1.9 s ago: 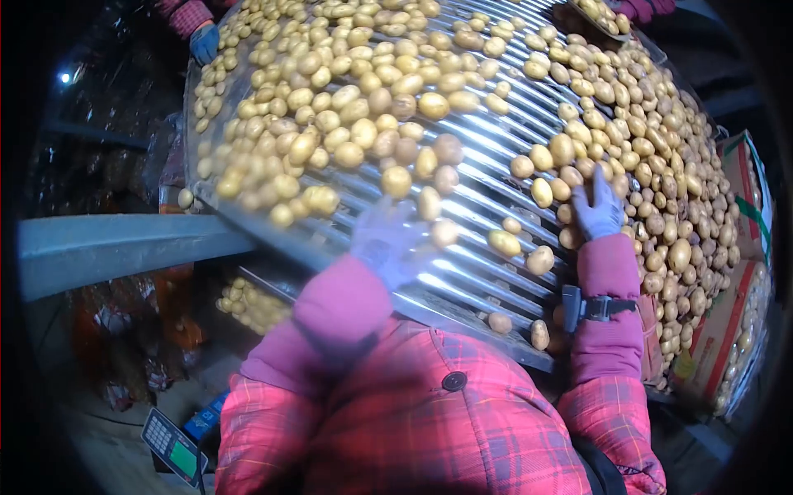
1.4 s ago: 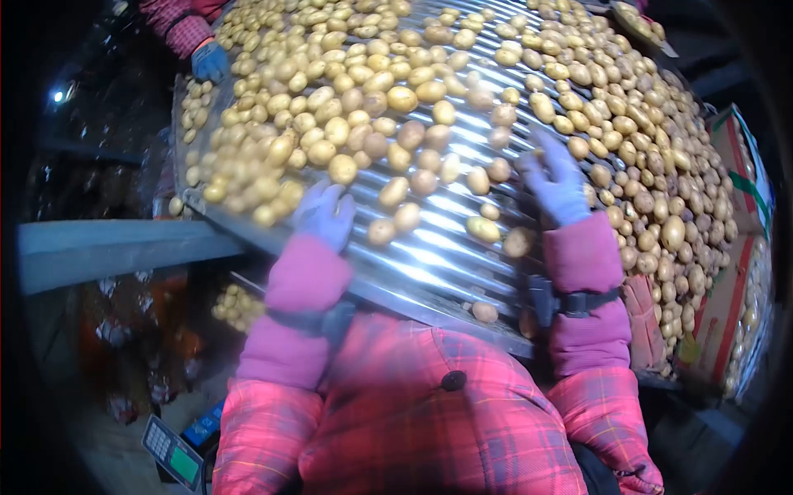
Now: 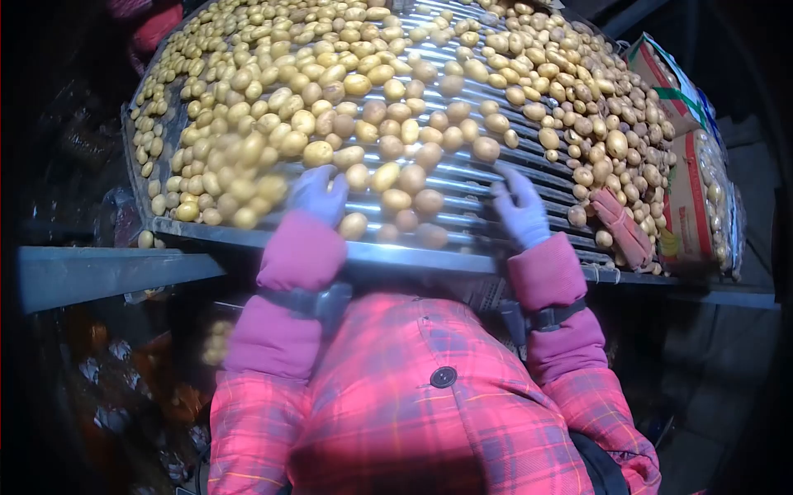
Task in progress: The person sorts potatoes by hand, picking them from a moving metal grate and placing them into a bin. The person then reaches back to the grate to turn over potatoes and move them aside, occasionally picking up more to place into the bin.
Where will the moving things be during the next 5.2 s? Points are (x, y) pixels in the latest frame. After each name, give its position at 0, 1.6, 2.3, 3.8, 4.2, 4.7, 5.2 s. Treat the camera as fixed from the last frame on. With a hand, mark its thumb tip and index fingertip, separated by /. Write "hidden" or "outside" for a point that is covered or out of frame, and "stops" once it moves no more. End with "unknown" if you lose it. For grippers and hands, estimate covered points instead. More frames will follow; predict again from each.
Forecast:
yellow potato: hidden hidden hidden hidden hidden (257, 172) (278, 374)
left hand: (342, 178)/(331, 170) (311, 156)/(360, 129) (214, 351)/(215, 341) (322, 70)/(321, 70) (344, 99)/(334, 88) (244, 123)/(272, 116) (255, 361)/(259, 352)
right hand: (492, 188)/(495, 168) (391, 157)/(383, 136) (466, 220)/(466, 225) (505, 144)/(516, 130) (506, 144)/(516, 129) (505, 143)/(515, 132) (512, 136)/(523, 125)

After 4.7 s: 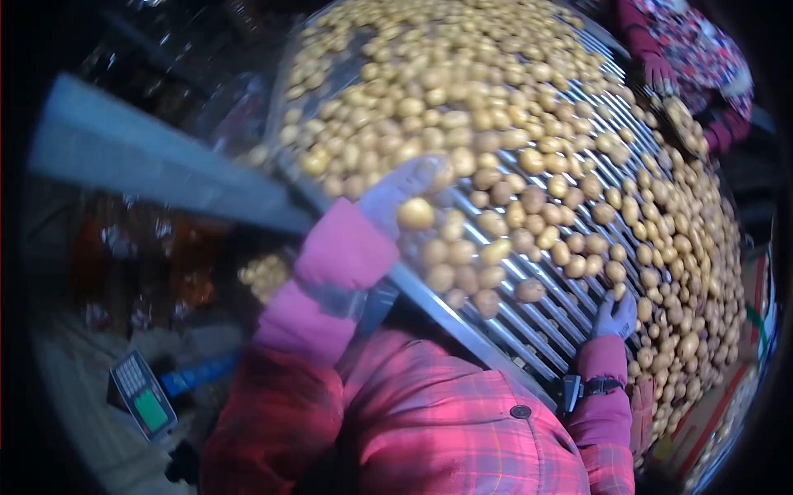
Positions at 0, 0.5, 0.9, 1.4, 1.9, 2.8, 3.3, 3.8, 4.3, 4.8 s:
yellow potato: (415, 215) (299, 342) (239, 273) hidden hidden hidden hidden hidden hidden hidden
left hand: (432, 167)/(456, 167) (288, 320)/(296, 314) (226, 264)/(236, 258) (278, 303)/(283, 292) (331, 251)/(322, 226) (472, 249)/(476, 228) (474, 265)/(473, 246) (498, 234)/(492, 211) (416, 156)/(407, 122) (437, 138)/(434, 134)
right hand: (610, 293)/(624, 287) (619, 286)/(633, 281) (620, 283)/(636, 278) (610, 290)/(626, 286) (609, 288)/(626, 284) (589, 188)/(590, 174) (515, 142)/(520, 139) (538, 206)/(529, 193) (580, 250)/(605, 225) (608, 197)/(613, 174)

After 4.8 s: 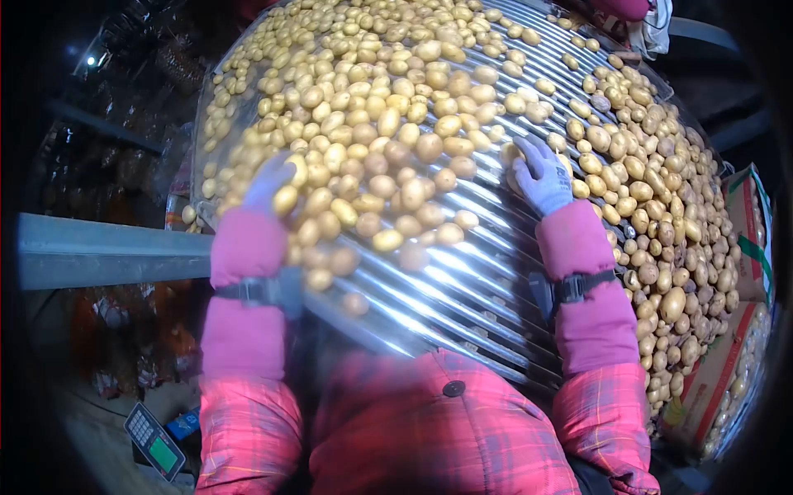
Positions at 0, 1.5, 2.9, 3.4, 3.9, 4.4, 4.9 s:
handful of yellow potatoes: (289, 188) (383, 244) (386, 242) (385, 247) stops
left hand: (289, 168)/(298, 160) (418, 245)/(409, 221) (424, 238)/(416, 232) (354, 207)/(406, 200) (417, 253)/(425, 219) (358, 220)/(391, 202) (356, 222)/(392, 202)
right hand: (518, 163)/(519, 136) (584, 160)/(594, 129) (540, 154)/(538, 129) (614, 190)/(625, 173) (637, 237)/(653, 218) (558, 278)/(566, 254) (596, 295)/(610, 275)

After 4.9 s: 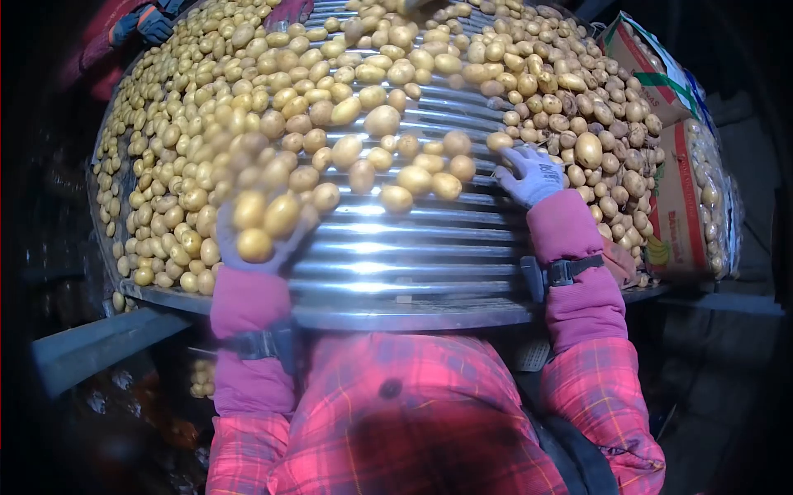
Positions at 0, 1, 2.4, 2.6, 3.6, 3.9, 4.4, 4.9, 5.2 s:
handful of yellow potatoes: (263, 223) (261, 227) (215, 409) (244, 431) hidden hidden hidden hidden hidden
left hand: (227, 209)/(253, 179) (222, 207)/(257, 174) (207, 419)/(193, 398) (225, 437)/(221, 416) (235, 410)/(237, 411) (236, 419)/(237, 405) (235, 415)/(242, 397) (213, 399)/(220, 384) (205, 342)/(214, 318)
right hand: (499, 172)/(504, 149) (389, 117)/(386, 102) (225, 350)/(206, 318) (256, 348)/(226, 331) (268, 313)/(239, 313) (274, 304)/(243, 303) (276, 306)/(242, 304) (261, 342)/(232, 332) (317, 289)/(298, 266)

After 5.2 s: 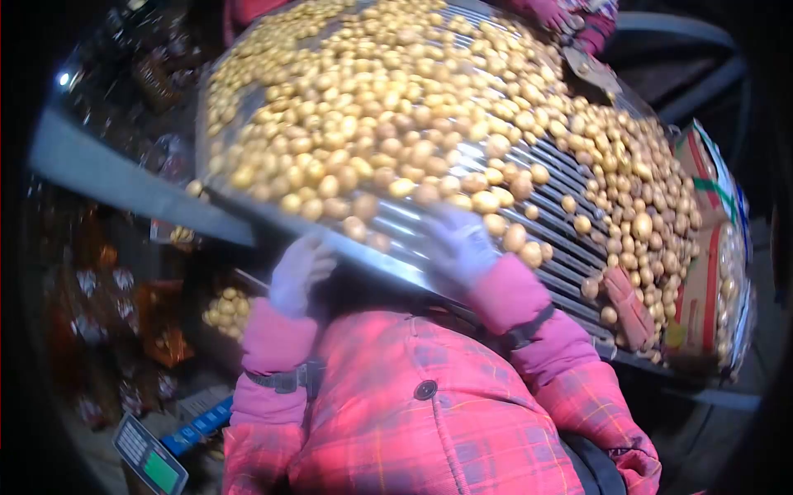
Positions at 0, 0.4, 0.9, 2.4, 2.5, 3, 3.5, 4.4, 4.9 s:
handful of yellow potatoes: hidden hidden hidden (439, 234) (441, 233) (437, 233) (429, 228) (419, 218) (412, 217)
left hand: (304, 250)/(314, 238) (434, 222)/(435, 212) (425, 208)/(430, 206) (445, 201)/(451, 203) (446, 198)/(452, 202) (439, 201)/(445, 200) (449, 213)/(438, 185) (395, 181)/(429, 186) (391, 181)/(421, 185)
right hand: (430, 248)/(425, 223) (522, 250)/(523, 235) (470, 193)/(471, 173) (480, 131)/(479, 125) (480, 131)/(480, 126) (447, 120)/(444, 113) (420, 130)/(424, 115) (539, 123)/(542, 114) (542, 135)/(540, 113)

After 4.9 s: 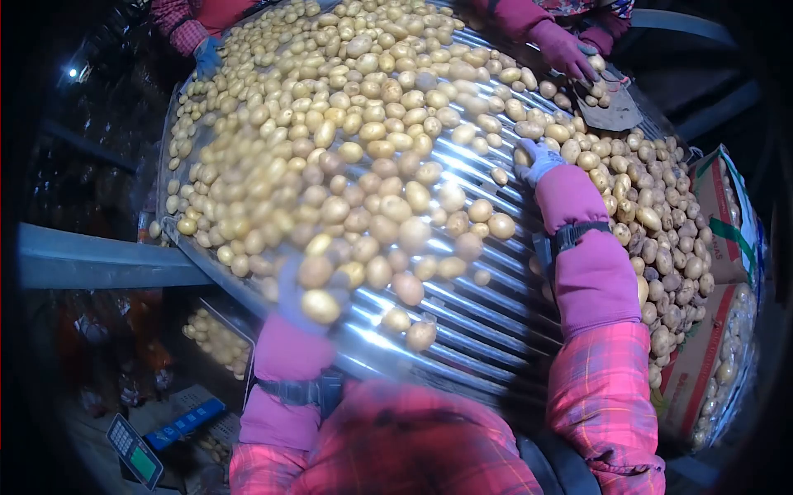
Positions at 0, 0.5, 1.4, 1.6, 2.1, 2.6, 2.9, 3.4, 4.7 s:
handful of yellow potatoes: (317, 291) (313, 283) (224, 372) hidden hidden hidden hidden hidden hidden
pair of yellow potatoes: hidden hidden hidden hidden hidden hidden hidden (332, 127) (177, 272)
left hand: (289, 256)/(332, 251) (279, 253)/(328, 240) (202, 380)/(215, 372) (189, 349)/(199, 337) (260, 218)/(255, 198) (287, 173)/(284, 159) (291, 186)/(289, 180) (336, 134)/(333, 117) (171, 265)/(175, 244)
right hand: (516, 169)/(518, 138) (427, 213)/(404, 194) (230, 355)/(236, 334) (325, 299)/(328, 278) (525, 269)/(543, 254) (505, 246)/(514, 231) stops

